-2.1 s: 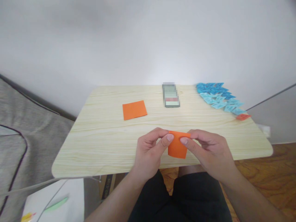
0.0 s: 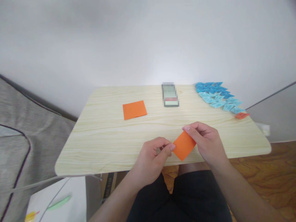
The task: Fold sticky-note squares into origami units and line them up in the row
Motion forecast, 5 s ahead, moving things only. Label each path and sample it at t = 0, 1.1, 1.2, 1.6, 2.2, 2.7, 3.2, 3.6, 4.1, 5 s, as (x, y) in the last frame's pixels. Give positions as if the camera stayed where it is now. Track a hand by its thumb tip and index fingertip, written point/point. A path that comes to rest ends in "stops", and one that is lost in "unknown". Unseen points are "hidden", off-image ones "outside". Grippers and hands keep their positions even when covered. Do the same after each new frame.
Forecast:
orange sticky note: (184, 146) (177, 139) (175, 143) (173, 144) (170, 143) (169, 143) (168, 143) (169, 142) stops
left hand: (175, 146)/(173, 156) (170, 143)/(174, 141) (170, 148)/(175, 146) (166, 156)/(173, 152) (164, 157)/(171, 154) (163, 157)/(169, 152) (163, 156)/(168, 153) (163, 157)/(169, 149) (165, 158)/(170, 151) (164, 156)/(170, 152)
right hand: (185, 127)/(184, 133) (182, 144)/(177, 141) (183, 148)/(177, 147) (182, 155)/(176, 152) (174, 146)/(172, 147) (168, 141)/(169, 142) (168, 140)/(168, 141) (167, 141)/(167, 142) (169, 139)/(169, 130) (176, 147)/(176, 137)

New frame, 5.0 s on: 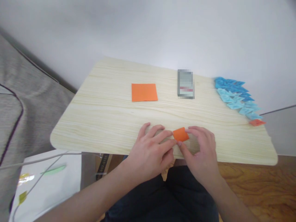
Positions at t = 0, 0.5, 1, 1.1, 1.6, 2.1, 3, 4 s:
orange sticky note: (181, 135) (182, 136) (181, 135) (178, 136) (181, 143) (177, 141) (175, 139) (175, 138)
left hand: (172, 149)/(178, 145) (170, 147)/(179, 141) (169, 147)/(178, 136) (169, 146)/(177, 131) (170, 151)/(176, 145) (172, 153)/(176, 150) (170, 155)/(179, 149) (172, 156)/(180, 149)
right hand: (185, 141)/(189, 131) (181, 141)/(184, 134) (184, 140)/(187, 124) (185, 140)/(183, 124) (192, 144)/(190, 145) (187, 156)/(182, 153) (184, 143)/(184, 143) (183, 142)/(185, 142)

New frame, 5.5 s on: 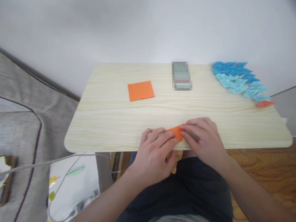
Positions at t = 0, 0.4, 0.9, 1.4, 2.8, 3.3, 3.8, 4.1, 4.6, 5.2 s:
orange sticky note: (177, 134) (177, 134) (178, 133) (178, 131) (179, 131) (177, 125) (178, 119) (179, 115) (180, 109) (179, 108)
left hand: (174, 150)/(180, 143) (173, 143)/(179, 141) (175, 138)/(175, 139) (175, 136)/(172, 139) (168, 149)/(172, 145) unknown
right hand: (184, 133)/(181, 129) (183, 135)/(181, 130) (186, 137)/(182, 134) (184, 140)/(182, 136) (184, 141)/(177, 134) (185, 129)/(178, 126) (187, 122)/(182, 122) (187, 115)/(180, 115) (187, 111)/(181, 110) (186, 106)/(181, 104)

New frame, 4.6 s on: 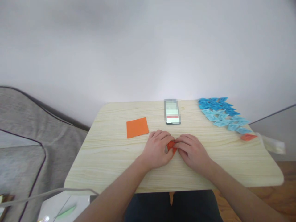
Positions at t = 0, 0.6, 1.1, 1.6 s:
orange sticky note: (172, 146) (170, 145) (168, 142) (168, 141)
left hand: (173, 149)/(176, 143) (169, 145)/(172, 141) (164, 138)/(167, 139) (162, 137)/(166, 139)
right hand: (178, 148)/(173, 148) (177, 142)/(172, 141) (172, 138)/(170, 138) (168, 125)/(174, 115)

